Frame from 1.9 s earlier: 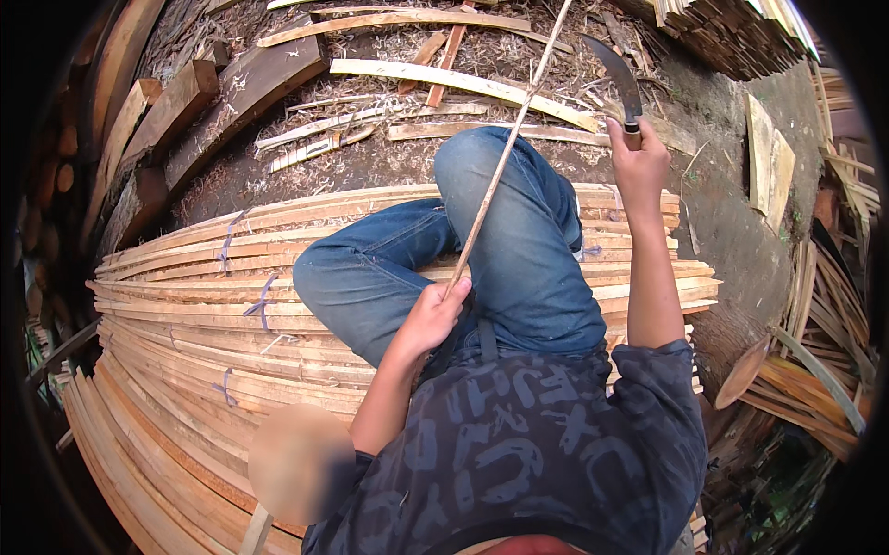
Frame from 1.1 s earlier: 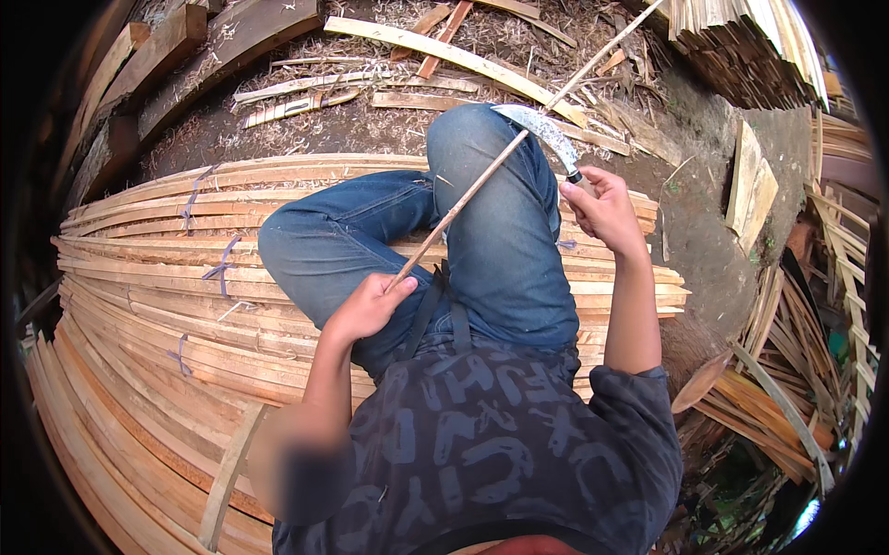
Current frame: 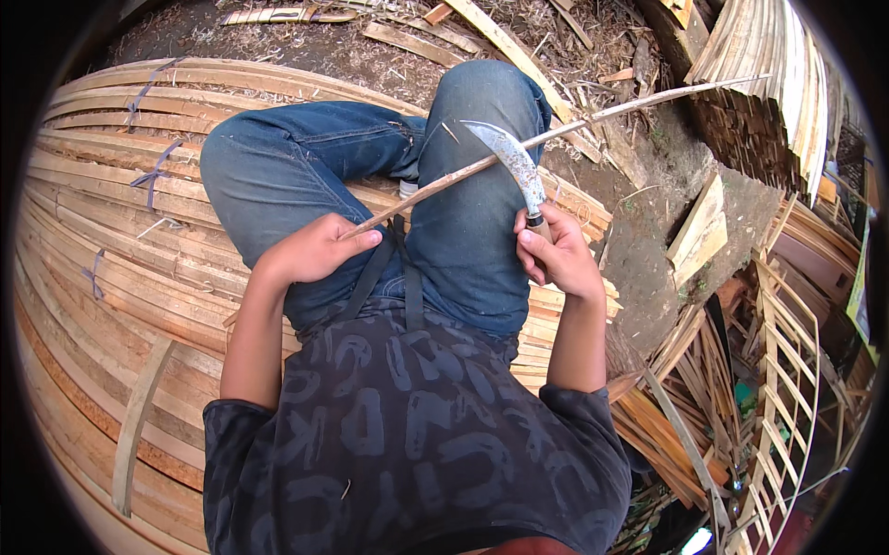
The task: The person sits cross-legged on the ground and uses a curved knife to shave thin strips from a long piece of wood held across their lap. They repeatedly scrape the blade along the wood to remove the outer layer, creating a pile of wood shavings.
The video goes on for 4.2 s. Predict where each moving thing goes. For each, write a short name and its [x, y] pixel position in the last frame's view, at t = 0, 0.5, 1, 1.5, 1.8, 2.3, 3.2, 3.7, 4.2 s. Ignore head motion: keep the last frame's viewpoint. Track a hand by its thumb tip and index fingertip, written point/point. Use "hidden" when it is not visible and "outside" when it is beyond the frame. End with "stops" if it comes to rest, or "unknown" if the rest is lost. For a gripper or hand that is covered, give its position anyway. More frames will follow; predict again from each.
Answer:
long thin wooden slat: [486, 162] [479, 168] [478, 162] [465, 171] [471, 172] [501, 142] [516, 125] [505, 137] [501, 139]
curved knife with wooden handle: [525, 175] [581, 167] [560, 165] [534, 175] [532, 170] [487, 189] [503, 174] [498, 163] [487, 179]
left hand: [380, 236]/[338, 259] [386, 235]/[346, 256] [415, 221]/[378, 220] [353, 227]/[324, 235] [348, 250]/[322, 265] [427, 210]/[409, 232] [423, 209]/[402, 225] [365, 291]/[341, 251] [328, 264]/[320, 292]
right hand: [526, 224]/[528, 224] [583, 205]/[557, 202] [542, 215]/[561, 188] [531, 221]/[546, 194] [526, 217]/[534, 195] [510, 229]/[522, 214] [522, 209]/[537, 203] [507, 204]/[522, 201] [498, 217]/[514, 217]

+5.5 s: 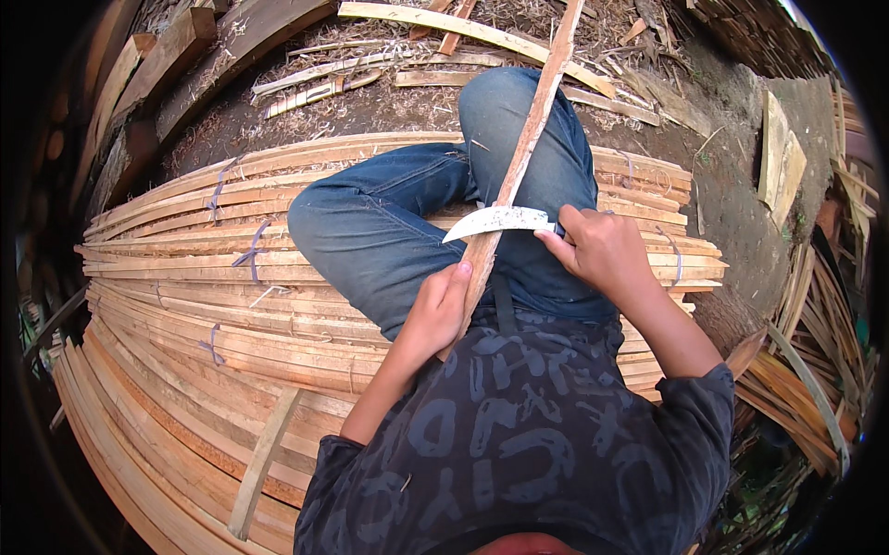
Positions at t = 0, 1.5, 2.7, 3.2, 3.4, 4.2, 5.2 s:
long thin wooden slat: [528, 142] [531, 134] [540, 116] [536, 100] [538, 98] [509, 115] [547, 99]
curved knife with wooden handle: [520, 218] [526, 195] [569, 125] [555, 125] [574, 118] [573, 105] [545, 128]
left hand: [463, 262]/[468, 288] [474, 236]/[482, 282] [482, 237]/[489, 272] [488, 224]/[497, 263] [485, 224]/[493, 262] [471, 227]/[477, 265] [451, 211]/[456, 246]
right hand: [549, 227]/[584, 226] [548, 211]/[582, 206] [604, 138]/[611, 138] [588, 157]/[597, 156] [593, 158]/[603, 156] [611, 134]/[622, 139] [564, 175]/[578, 183]

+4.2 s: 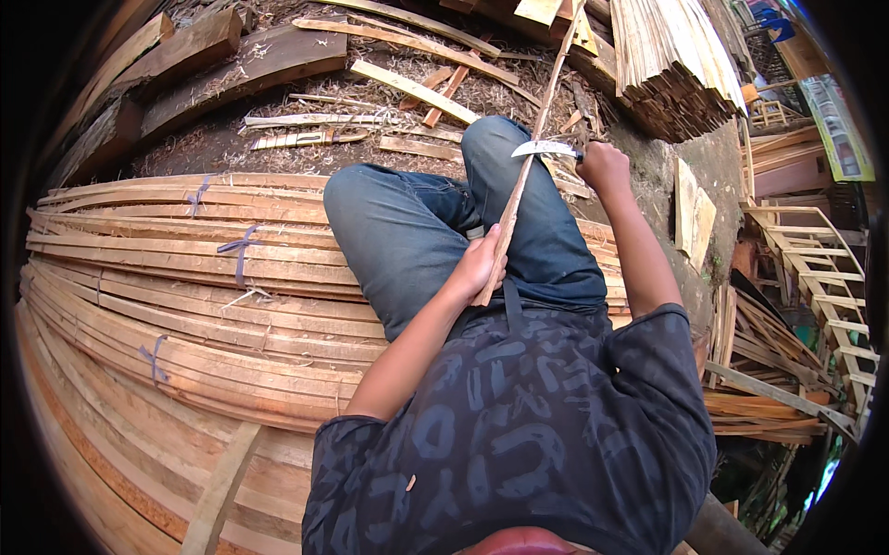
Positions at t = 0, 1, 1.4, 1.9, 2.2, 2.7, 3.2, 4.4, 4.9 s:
long thin wooden slat: [536, 136] [546, 140] [537, 141] [525, 145] [522, 148] [519, 152] stops
curved knife with wooden handle: [558, 148] [549, 155] [549, 158] [580, 148] [577, 159] [551, 161] [555, 154] [562, 146] [534, 178]
left hand: [494, 223]/[498, 256] [478, 211]/[477, 244] [470, 205]/[466, 236] [455, 203]/[450, 233] [456, 207]/[453, 238] [465, 214]/[474, 243] [469, 211]/[478, 246] [473, 209]/[481, 240] [498, 214]/[509, 254]
right hand: [584, 166]/[591, 170] [563, 184]/[570, 192] [547, 179]/[553, 194] [557, 169]/[561, 182] [568, 180]/[574, 194] [565, 189]/[559, 179] [570, 185]/[566, 163] [572, 180]/[570, 159] [562, 192]/[561, 180]

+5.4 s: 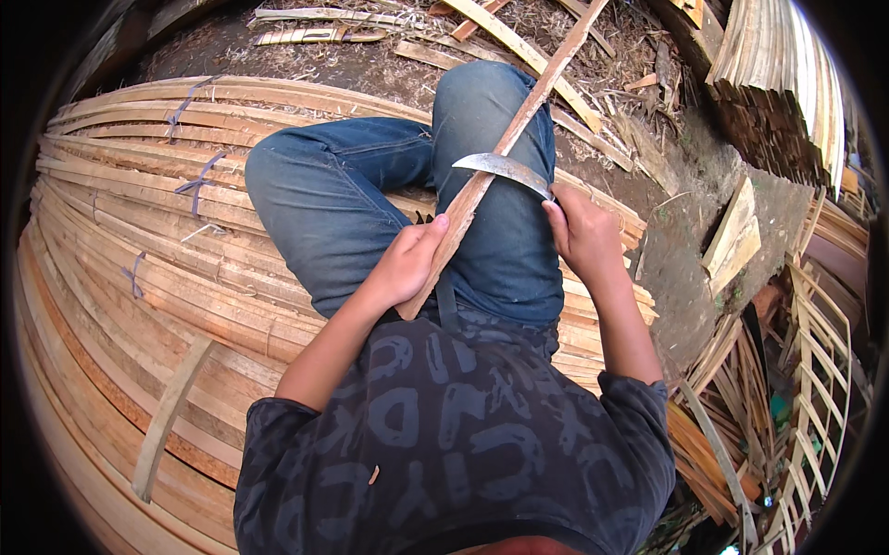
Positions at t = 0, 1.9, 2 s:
curved knife with wooden handle: [520, 172] [512, 158] [508, 155]
left hand: [441, 215]/[454, 248] [449, 205]/[441, 230] [448, 206]/[440, 230]
right hand: [545, 202]/[554, 191] [540, 176]/[561, 175] [532, 183]/[555, 180]

